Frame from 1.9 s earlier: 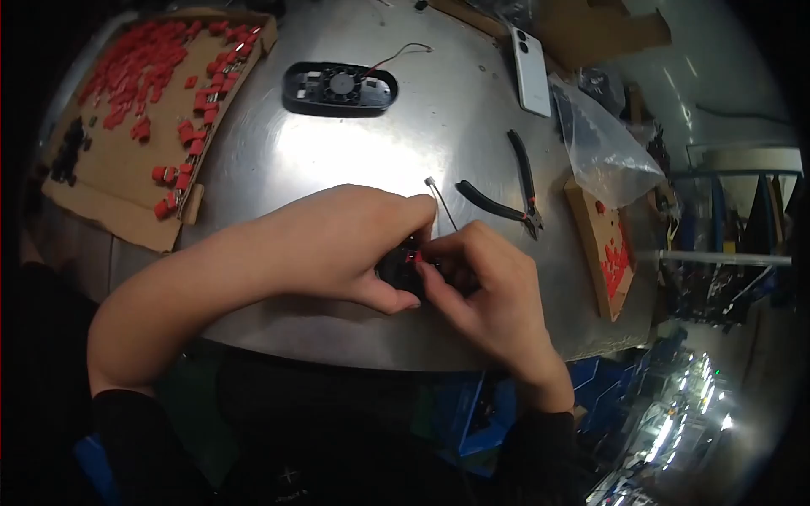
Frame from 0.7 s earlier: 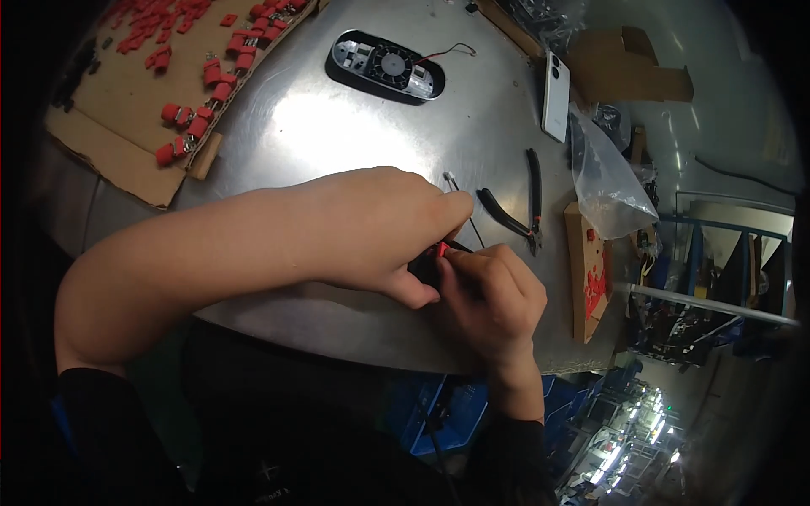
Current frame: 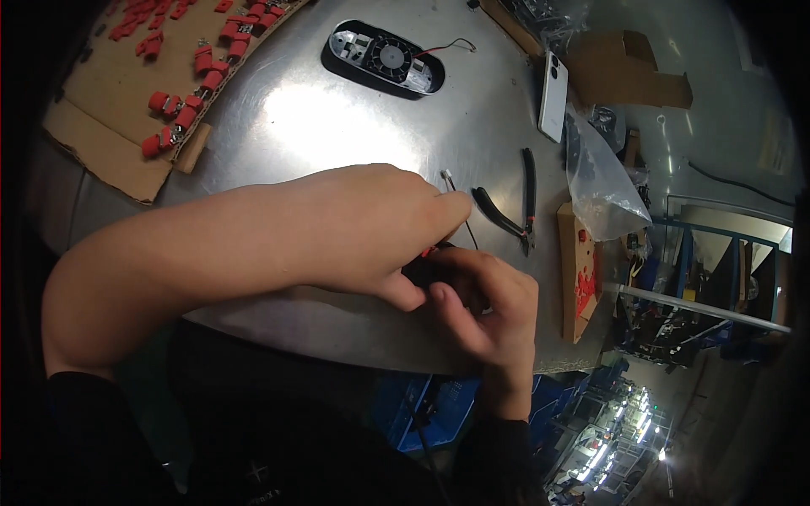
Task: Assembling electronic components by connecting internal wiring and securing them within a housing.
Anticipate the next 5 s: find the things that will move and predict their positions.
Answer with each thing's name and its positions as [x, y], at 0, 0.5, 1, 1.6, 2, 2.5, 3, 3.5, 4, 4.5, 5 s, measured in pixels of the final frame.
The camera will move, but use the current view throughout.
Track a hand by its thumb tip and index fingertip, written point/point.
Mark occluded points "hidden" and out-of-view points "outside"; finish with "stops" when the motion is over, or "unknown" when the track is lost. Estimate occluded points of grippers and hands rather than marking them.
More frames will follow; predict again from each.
black oval fan housing: [428, 267] [445, 268] [444, 264] [444, 263] [445, 263] [449, 276] [445, 292] [450, 314] [447, 281] [445, 278] [448, 275]
black-handled cutting pliers: [516, 215] [514, 196] [597, 269] [532, 269] [532, 271] [542, 274] [533, 261] [549, 306] [575, 297] [541, 310] [540, 306]
small red plastic clip: [427, 253] [426, 248] [428, 243] hidden hidden hidden hidden hidden [439, 260] stops
left hand: [411, 295]/[425, 235] [414, 287]/[423, 225] [415, 284]/[420, 223] [423, 284]/[429, 225] [428, 287]/[437, 230] [407, 286]/[418, 240] [406, 296]/[425, 260] [421, 310]/[421, 289] [408, 299]/[448, 256] [416, 299]/[447, 250] [418, 295]/[449, 250]
right hand: [439, 288]/[438, 259] [495, 209]/[544, 162] [697, 337]/[669, 170] [632, 344]/[582, 194] [643, 330]/[575, 203] [644, 303]/[569, 260] [603, 308]/[566, 294] [545, 345]/[531, 340] [662, 360]/[642, 278] [612, 379]/[580, 293] [626, 351]/[577, 272]

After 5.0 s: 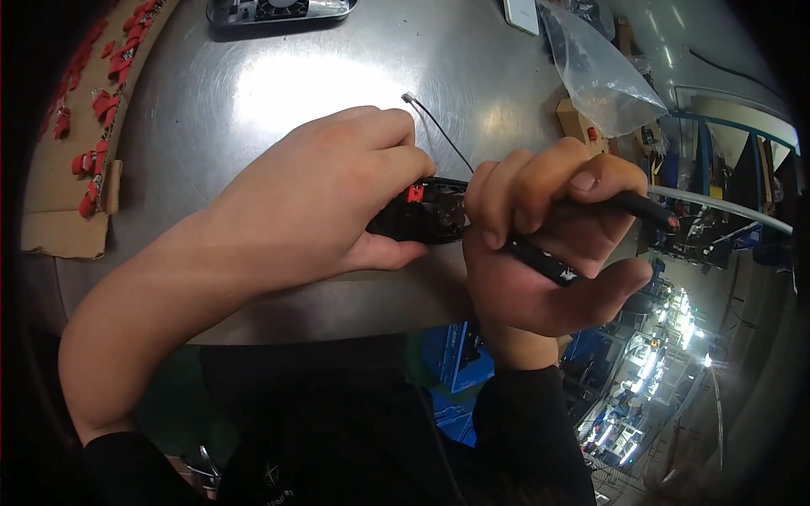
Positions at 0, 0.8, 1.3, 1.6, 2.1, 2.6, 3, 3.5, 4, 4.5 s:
black oval fan housing: [427, 210] [416, 202] [407, 218] [460, 234] [428, 201] [425, 200] [437, 213] [435, 221] [429, 230] [433, 206]
black-handled cutting pliers: [544, 230] [528, 207] [518, 152] [554, 176] [612, 237] [541, 217] [550, 178] [557, 222] [554, 248] [546, 209]
left hand: [398, 242]/[420, 180] [377, 229]/[419, 178] [382, 230]/[427, 182] [382, 225]/[407, 188] [399, 246]/[411, 173] [403, 250]/[408, 171] [402, 251]/[434, 196] [395, 245]/[436, 190] [403, 262]/[406, 204] [406, 237]/[422, 178]
right hand: [668, 286]/[583, 178] [695, 263]/[481, 128] [667, 205]/[449, 178] [606, 265]/[402, 255] [669, 324]/[653, 170] [616, 357]/[592, 179] [659, 175]/[551, 95] [648, 214]/[555, 168] [594, 255]/[536, 190] [653, 253]/[582, 126]

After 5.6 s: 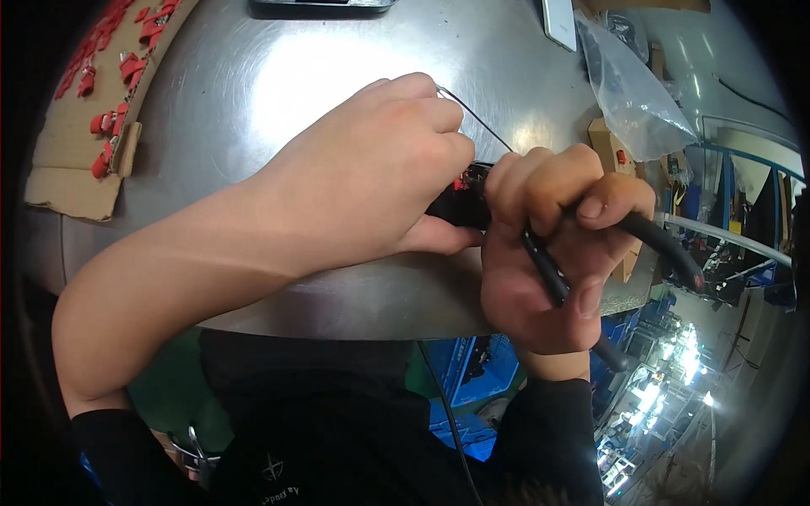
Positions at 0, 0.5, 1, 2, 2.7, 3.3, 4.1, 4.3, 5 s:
black oval fan housing: [464, 197] [480, 200] [492, 201] [489, 205] [487, 189] [482, 196] [512, 241] [496, 227] [360, 223]
black-handled cutting pliers: [563, 240] [540, 272] [573, 240] [570, 217] [569, 248] [579, 217] [541, 107] [521, 98] [509, 139]
small red plastic clip: [461, 183] hidden hidden hidden hidden [471, 181] [470, 203] [466, 190] [417, 215]
left hand: [434, 228]/[450, 167] [436, 228]/[436, 172] [447, 236]/[439, 173] [440, 226]/[452, 175] [439, 220]/[446, 162] [438, 226]/[455, 163] [438, 286]/[479, 194] [431, 265]/[501, 172] [487, 115]/[456, 118]
right hand: [586, 345]/[593, 212] [545, 327]/[583, 244] [626, 347]/[644, 211] [655, 286]/[606, 149] [616, 284]/[589, 230] [680, 301]/[635, 183] [508, 96]/[571, 71] [483, 103]/[550, 58] [472, 173]/[449, 101]

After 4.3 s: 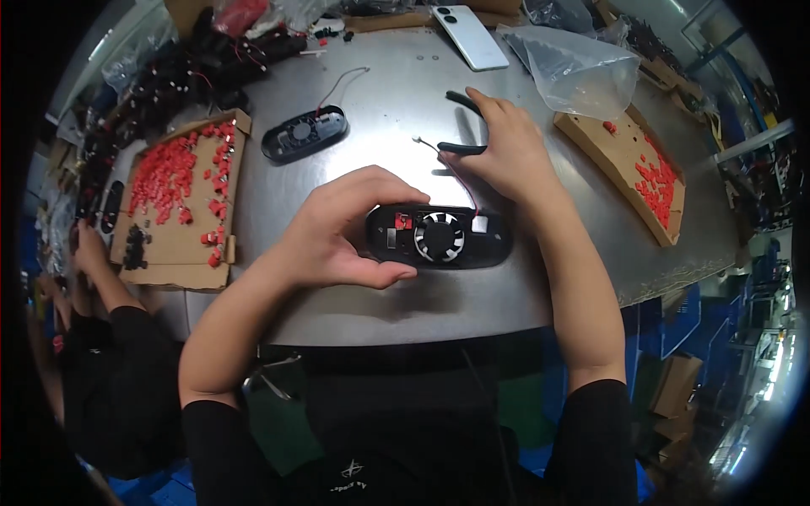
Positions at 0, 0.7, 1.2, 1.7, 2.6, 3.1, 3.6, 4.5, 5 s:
black oval fan housing: [438, 237] [360, 262] [382, 221] [392, 221] [383, 220] [395, 225] [392, 234] [400, 252] [351, 187]
black-handled cutting pliers: [475, 133] [415, 179] [478, 140] [515, 208] [530, 224] [520, 212] [516, 218] [541, 247] [507, 136]
small red plastic clip: [404, 221] [395, 249] [410, 229] [424, 232] [431, 232] [434, 232] [430, 241] [431, 261] [401, 172]
left hand: [405, 275]/[420, 201] [385, 176]/[413, 177] [407, 252]/[401, 194] [416, 260]/[418, 194] [419, 263]/[419, 197] [427, 263]/[428, 196] [417, 269]/[421, 202] [414, 294]/[414, 238] [371, 227]/[369, 149]
right hand: [449, 153]/[479, 88] [388, 211]/[374, 177] [441, 153]/[449, 114] [558, 253]/[463, 110] [525, 283]/[447, 147] [538, 216]/[459, 144] [542, 224]/[460, 139] [515, 264]/[422, 146] [538, 84]/[482, 77]

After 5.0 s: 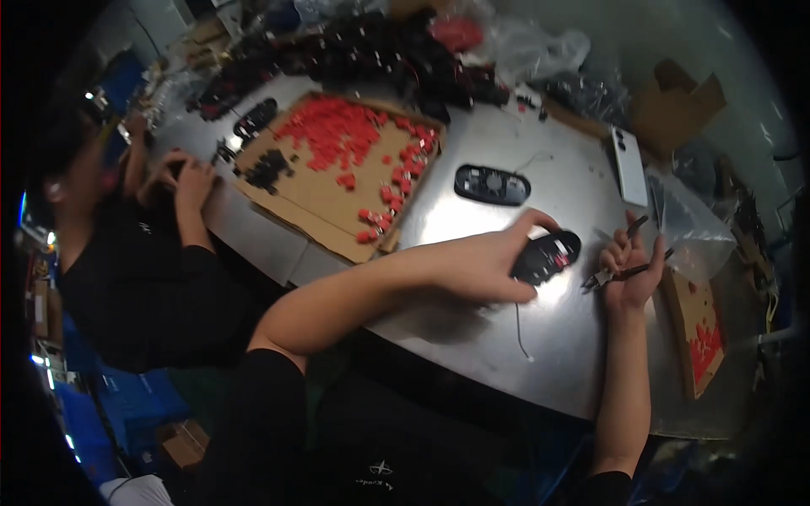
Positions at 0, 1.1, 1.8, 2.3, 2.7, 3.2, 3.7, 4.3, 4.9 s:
black oval fan housing: [544, 257] [439, 89] [442, 108] stops
black oval fan housing: [492, 186] [492, 186] [517, 303] [509, 318] [509, 318] [540, 276] [518, 269] [522, 260] [518, 267]
black-handled cutting pliers: [624, 263] [594, 251] [604, 240] [590, 257] [616, 268] stops
red switch with metal tab: hidden hidden hidden [378, 176] [548, 258] [640, 225] [583, 263] [530, 295] [527, 297]
left hand: [524, 288]/[542, 227] [438, 104]/[416, 85] [511, 321]/[532, 268] [380, 182]/[374, 174] [535, 251]/[534, 240] [562, 266]/[577, 252] [522, 211]/[563, 238] [523, 210]/[556, 221] [515, 218]/[544, 231]
right hand: [664, 236]/[629, 209] [627, 220]/[601, 202] [593, 230]/[642, 202] [584, 237]/[620, 204] [546, 276]/[563, 236] [631, 241]/[646, 226] [579, 277]/[594, 255] [531, 308]/[539, 290] [521, 308]/[531, 289]

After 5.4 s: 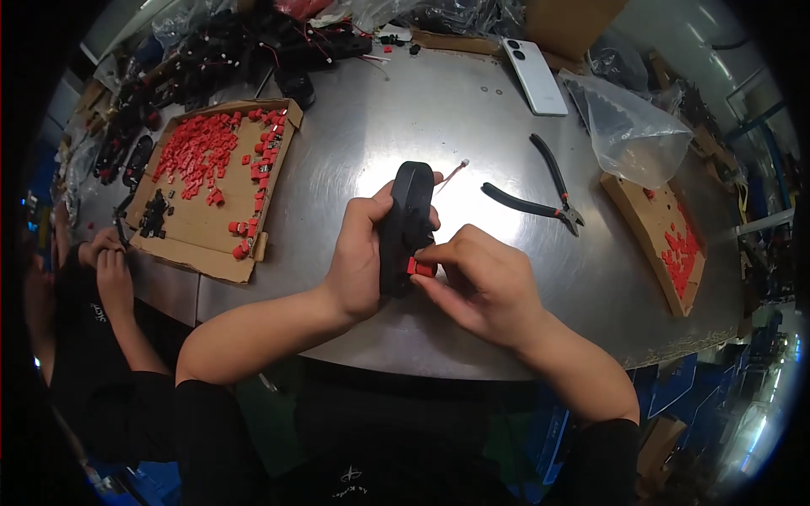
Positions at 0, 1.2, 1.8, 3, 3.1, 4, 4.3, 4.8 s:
black oval fan housing: [406, 229] [411, 213] [451, 264] [437, 263] [437, 264] [452, 253] [461, 250] [463, 245]
red switch with metal tab: [420, 267] [409, 250] hidden [417, 255] [417, 256] [436, 240] [441, 238] [444, 233]
left hand: [382, 187]/[435, 178] [415, 195]/[436, 170] [447, 291]/[454, 233] [412, 300]/[410, 240] [412, 296]/[418, 239] [410, 244]/[416, 228] [425, 268]/[442, 220] [439, 275]/[451, 220]
right hand: [422, 281]/[424, 259] [450, 253]/[448, 223] [466, 220]/[476, 219] [451, 244]/[482, 253] [452, 245]/[486, 254] [476, 234]/[504, 256] [480, 234]/[511, 252] [483, 233]/[512, 247]

